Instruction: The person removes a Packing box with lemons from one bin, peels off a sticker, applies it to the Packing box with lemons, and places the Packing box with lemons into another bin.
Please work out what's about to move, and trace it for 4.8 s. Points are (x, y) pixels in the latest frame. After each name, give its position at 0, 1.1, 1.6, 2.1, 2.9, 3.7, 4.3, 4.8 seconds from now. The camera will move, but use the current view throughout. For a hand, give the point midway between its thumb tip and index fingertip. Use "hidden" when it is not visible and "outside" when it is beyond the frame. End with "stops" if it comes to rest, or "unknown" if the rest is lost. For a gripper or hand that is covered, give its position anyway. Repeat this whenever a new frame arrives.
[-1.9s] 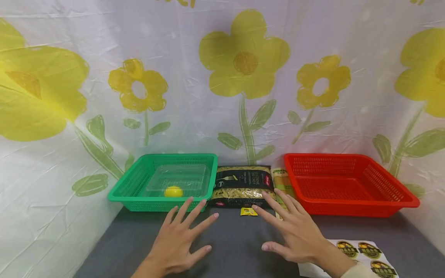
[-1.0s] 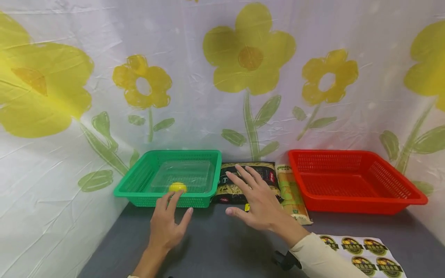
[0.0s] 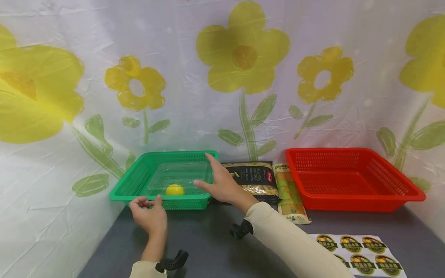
clear plastic box with a lemon: (178, 179) (178, 179) (171, 180) (169, 178) (167, 173) (188, 168) (217, 177) (240, 191)
right hand: (195, 166) (190, 161) (191, 170) (191, 167) (192, 160) (217, 157) (246, 171) (269, 186)

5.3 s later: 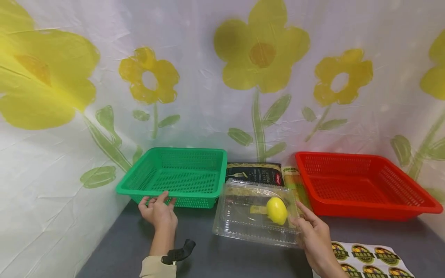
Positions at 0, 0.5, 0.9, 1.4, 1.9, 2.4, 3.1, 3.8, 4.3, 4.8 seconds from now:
clear plastic box with a lemon: (257, 212) (260, 224) stops
round black and yellow sticker: (339, 251) (339, 251) (339, 251) (339, 251) (339, 251) (339, 251) (338, 248) (341, 246) (321, 220) (292, 209)
left hand: (153, 191) (154, 191) (159, 192) (190, 199) (217, 210) (217, 212) (217, 213) stops
right hand: (287, 207) (287, 214) (286, 216) (295, 212) (322, 234) (326, 244) (327, 244) (334, 237) (316, 215) (289, 203)

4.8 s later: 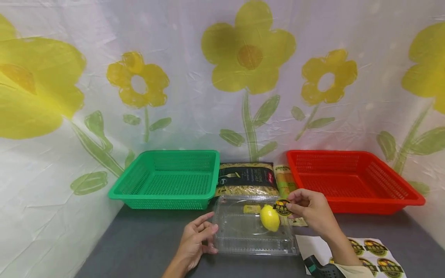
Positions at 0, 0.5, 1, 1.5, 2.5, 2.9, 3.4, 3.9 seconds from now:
round black and yellow sticker: (282, 207) (263, 207) (253, 211) stops
right hand: (280, 202) (261, 202) (251, 207) (248, 207) (249, 204) (257, 199) (288, 185) (339, 182)

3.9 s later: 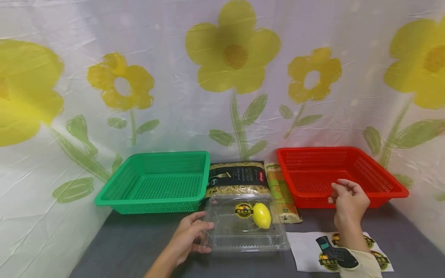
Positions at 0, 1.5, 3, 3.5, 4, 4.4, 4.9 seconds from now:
clear plastic box with a lemon: (245, 222) (246, 221) (278, 182) (298, 175) (312, 169) (323, 166) (327, 169)
round black and yellow sticker: (243, 210) (245, 208) (274, 167) (293, 161) (307, 154) (319, 151) (326, 160)
left hand: (205, 215) (206, 213) (232, 174) (256, 168) (272, 163) (283, 157) (296, 164)
right hand: (327, 178) (354, 193) stops

